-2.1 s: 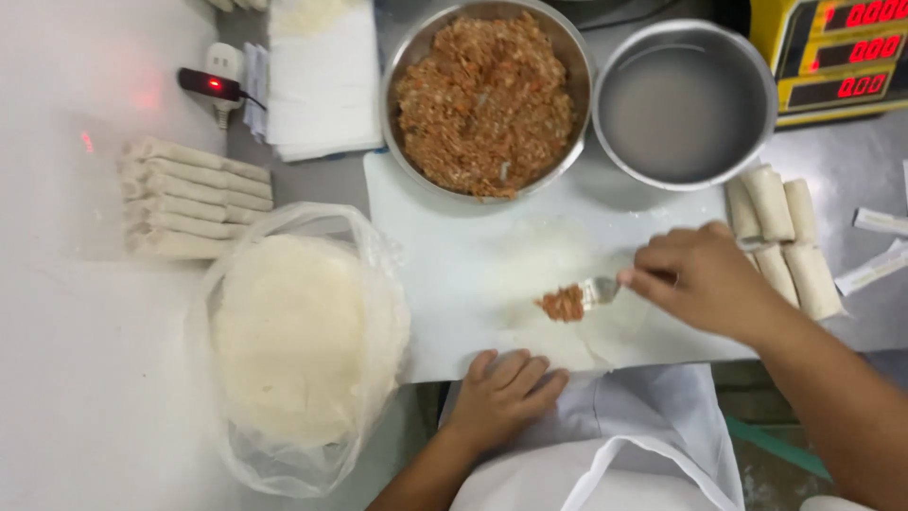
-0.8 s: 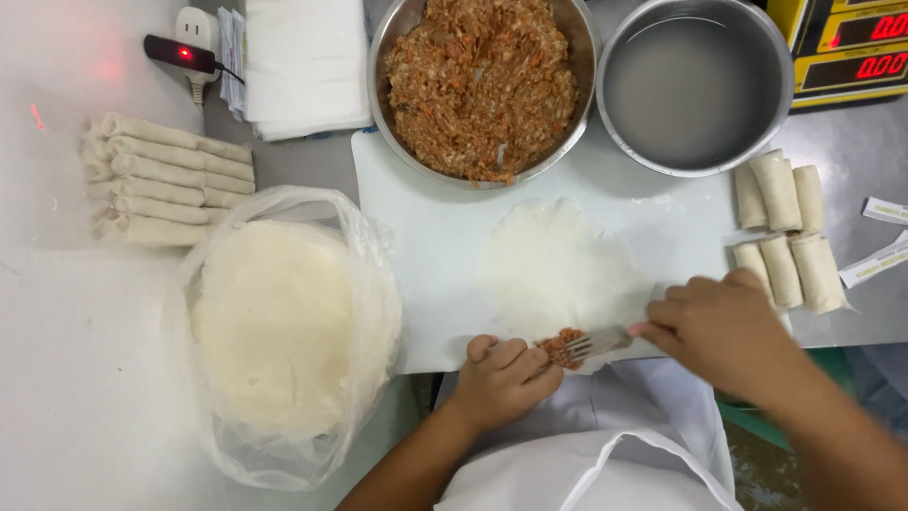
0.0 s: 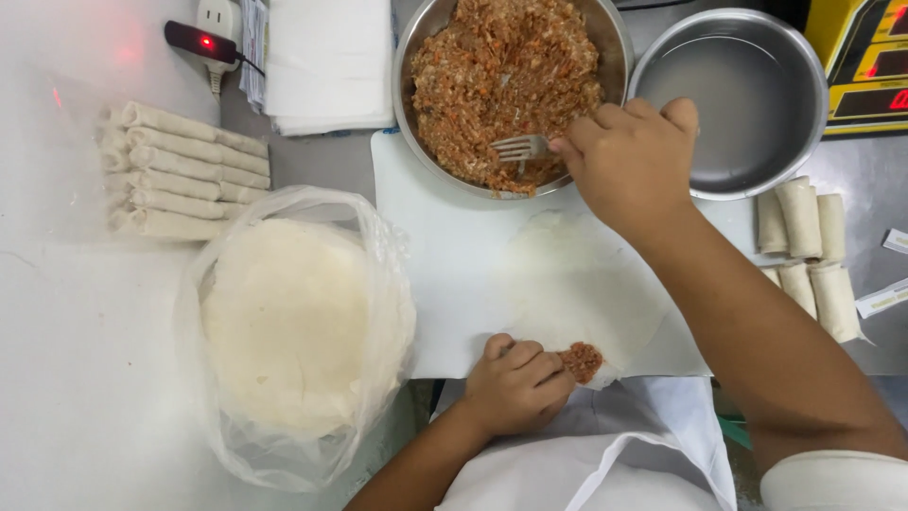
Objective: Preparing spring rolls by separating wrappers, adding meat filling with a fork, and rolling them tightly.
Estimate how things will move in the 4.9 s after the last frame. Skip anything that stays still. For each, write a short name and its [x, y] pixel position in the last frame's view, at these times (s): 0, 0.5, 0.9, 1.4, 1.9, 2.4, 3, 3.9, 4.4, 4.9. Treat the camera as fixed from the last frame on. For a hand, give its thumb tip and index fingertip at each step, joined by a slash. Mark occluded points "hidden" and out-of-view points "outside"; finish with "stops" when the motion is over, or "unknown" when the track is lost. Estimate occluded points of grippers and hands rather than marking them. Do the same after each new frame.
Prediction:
metal fork: [545, 146] [612, 348] [622, 262] [572, 164] stops
dollop of meat filling: [580, 362] [578, 366] [579, 363] [578, 333] hidden hidden hidden hidden hidden hidden
left hand: [558, 370]/[554, 388] [549, 369]/[545, 387] [536, 362]/[543, 383] [552, 329]/[545, 314] [565, 367]/[566, 338] [569, 361]/[556, 330] [530, 349]/[541, 333] [537, 333]/[554, 340] [562, 351]/[576, 342] [564, 348]/[566, 353]
right hand: [563, 129]/[589, 155] [628, 345]/[659, 353] [677, 277]/[672, 271] [617, 284]/[597, 255] [587, 361]/[575, 339] [587, 360]/[588, 324] [637, 362]/[612, 325] [641, 354]/[632, 342] [614, 359]/[593, 346] [599, 353]/[574, 337]

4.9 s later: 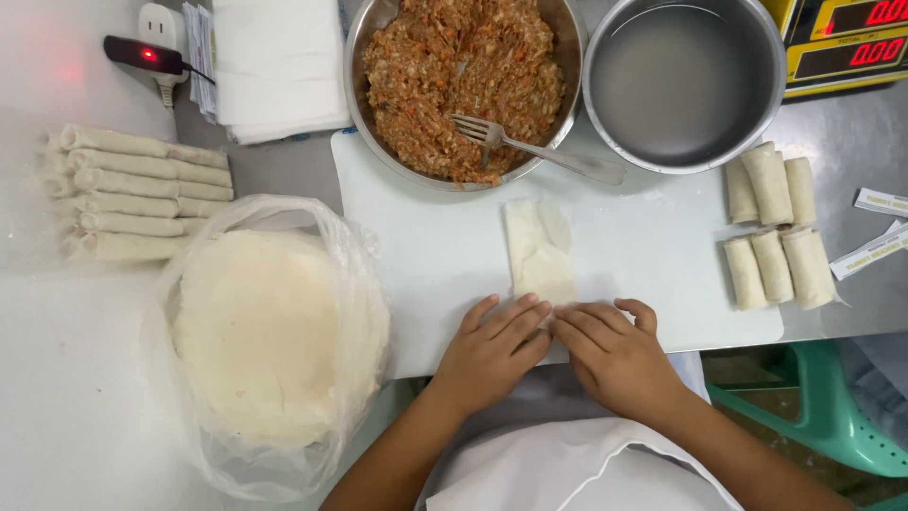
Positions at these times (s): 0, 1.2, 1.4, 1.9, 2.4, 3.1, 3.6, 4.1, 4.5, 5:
right hand: [578, 337]/[552, 323] [562, 231]/[562, 225] [534, 241]/[538, 220] [665, 164]/[673, 123] [616, 283]/[601, 246] [578, 299]/[564, 254] [560, 244]/[549, 194] [564, 245]/[546, 193] [530, 236]/[503, 190] [561, 281]/[536, 251]

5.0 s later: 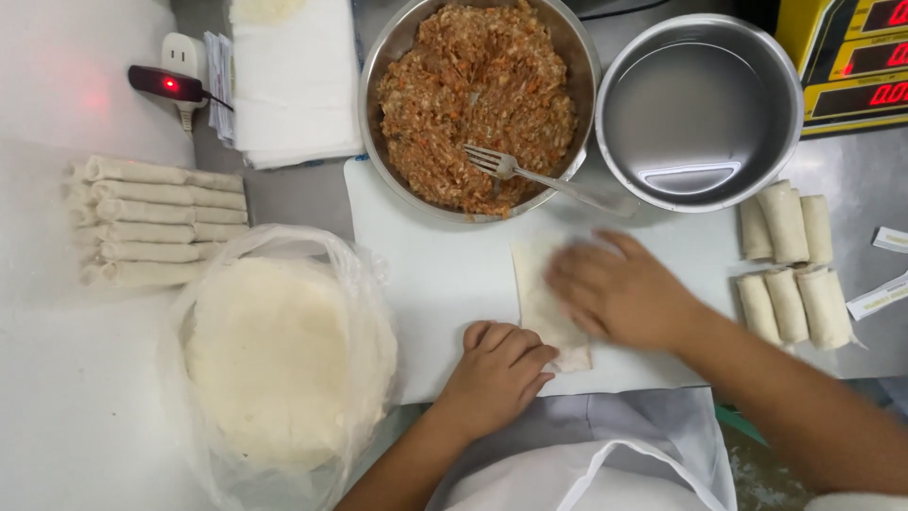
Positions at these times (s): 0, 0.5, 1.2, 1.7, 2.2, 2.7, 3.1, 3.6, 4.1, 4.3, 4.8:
thin white spring roll wrapper: [546, 307] [551, 295] [548, 288] [546, 279] [544, 277] [543, 271] [535, 264] [528, 249] [532, 235] [531, 233] [531, 295]
left hand: [549, 371]/[550, 357] [545, 346]/[546, 334] [543, 329]/[542, 313] [541, 323]/[539, 305] [531, 303]/[535, 297] [530, 303]/[534, 281] [522, 271]/[521, 249] [551, 314]/[535, 267] [544, 305]/[525, 246] [542, 283]/[522, 227] [546, 334]/[541, 305]
right hand: [570, 311]/[546, 280] [567, 349]/[566, 341] [571, 327]/[564, 319] [561, 312]/[558, 301] [556, 301]/[559, 294] [558, 295]/[558, 278] [553, 265]/[552, 259] [564, 261]/[539, 246] [575, 268]/[537, 223] [567, 248]/[533, 207] [547, 301]/[532, 278]

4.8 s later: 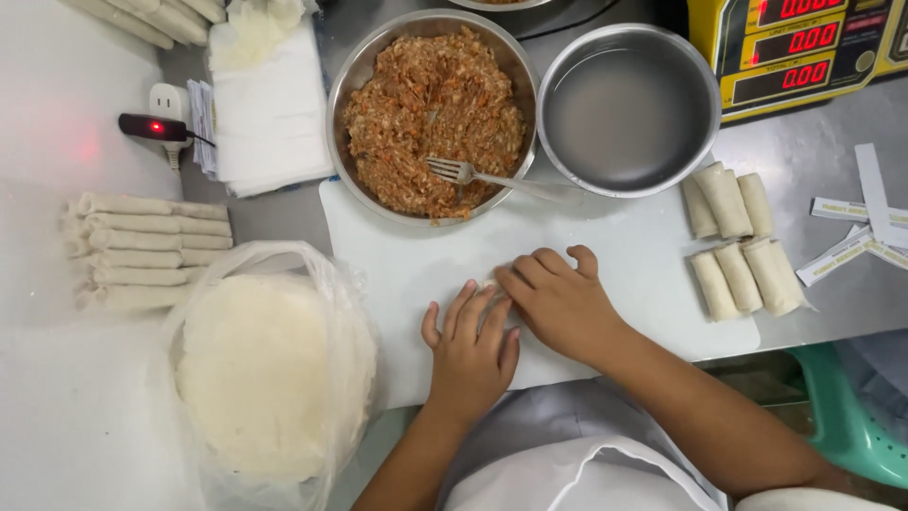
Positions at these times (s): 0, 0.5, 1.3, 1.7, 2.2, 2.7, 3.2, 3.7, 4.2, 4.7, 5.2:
thin white spring roll wrapper: [498, 291] [677, 280] [687, 280] [688, 294] stops
thin white spring roll wrapper: hidden hidden [262, 351] [235, 379] [555, 426] [578, 399] [535, 417] [561, 407] [516, 336] [516, 301] [510, 303]
left hand: [518, 328]/[510, 301] [436, 379]/[426, 358] [332, 398]/[313, 370] [222, 443]/[215, 436] [505, 397]/[516, 418] [530, 427]/[535, 374] [508, 428]/[534, 399] [505, 420]/[498, 417] [474, 291]/[460, 275] [468, 234]/[458, 225] [452, 321]/[413, 311]
right hand: [519, 299]/[503, 278] [674, 298]/[693, 273] [670, 307]/[682, 289] [604, 312]/[599, 297] [584, 403]/[537, 321] [647, 372]/[642, 340] [572, 443]/[577, 409] [660, 407]/[637, 402] [591, 302]/[581, 289] [581, 270]/[585, 247] [559, 272]/[554, 233]

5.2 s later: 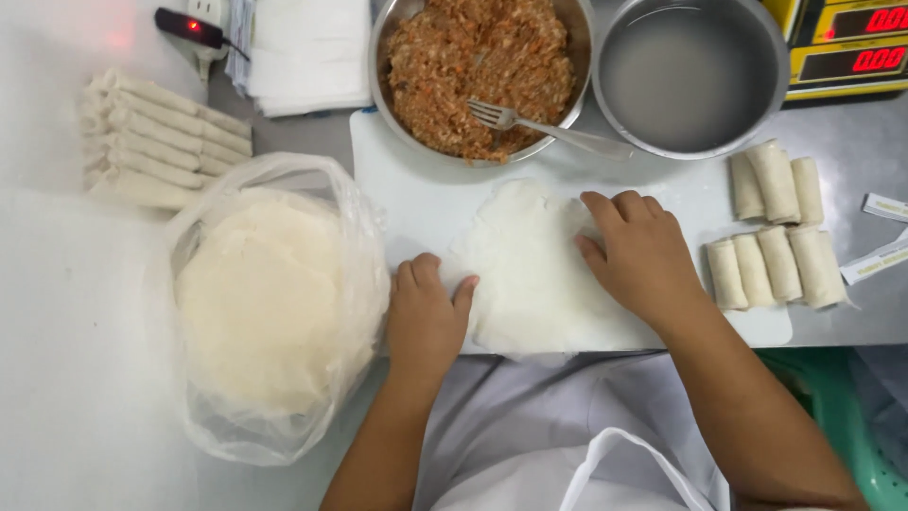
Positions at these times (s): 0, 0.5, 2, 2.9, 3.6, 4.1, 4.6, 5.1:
thin white spring roll wrapper: [532, 270] [550, 342] [497, 265] stops
left hand: [470, 279]/[431, 263] [500, 330]/[525, 337] [553, 365]/[555, 353] [521, 296]/[485, 231] stops
right hand: [589, 242]/[589, 202] [554, 292]/[549, 294] [647, 156]/[664, 124] [488, 245]/[495, 203] [522, 223]/[527, 175] [496, 235]/[501, 193] [505, 233]/[509, 189] [546, 218]/[548, 175]

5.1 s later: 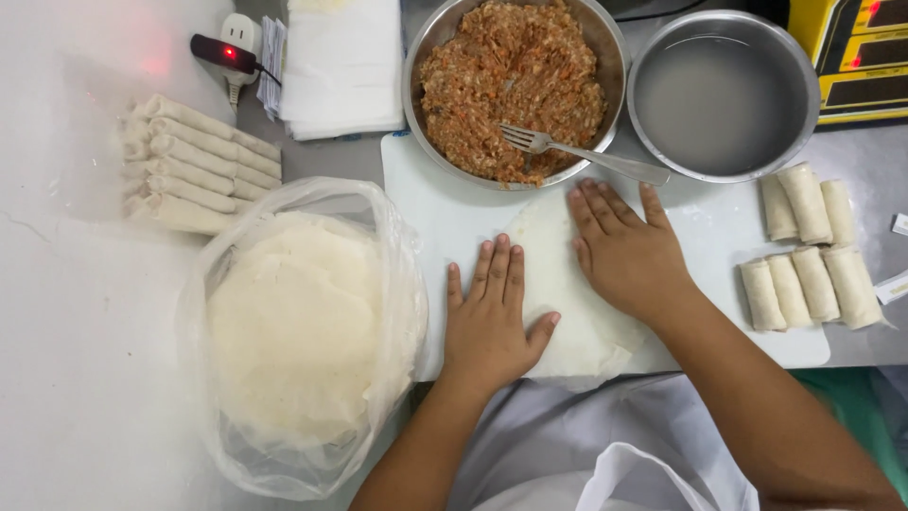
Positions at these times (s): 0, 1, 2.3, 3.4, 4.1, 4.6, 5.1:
metal fork: [580, 152] [587, 69] [616, 349] [647, 349] [591, 145] [594, 160] [594, 160]
thin white spring roll wrapper: [563, 291] [563, 291] [563, 291] [563, 291] [563, 291] [589, 298] [591, 276]
dollop of meat filling: hidden hidden [560, 356] [571, 354] [573, 353] [573, 353] [569, 319]
left hand: [555, 314]/[516, 251] [556, 318]/[518, 252] [566, 394]/[529, 291] [552, 391]/[531, 294] [554, 388]/[527, 297] [541, 368]/[541, 369] [535, 318]/[535, 298]
right hand: [575, 241]/[575, 198] [651, 97]/[629, 85] [631, 343]/[668, 356] [669, 342]/[708, 354] [651, 180]/[627, 167] [603, 400]/[613, 346] [613, 330]/[606, 300]

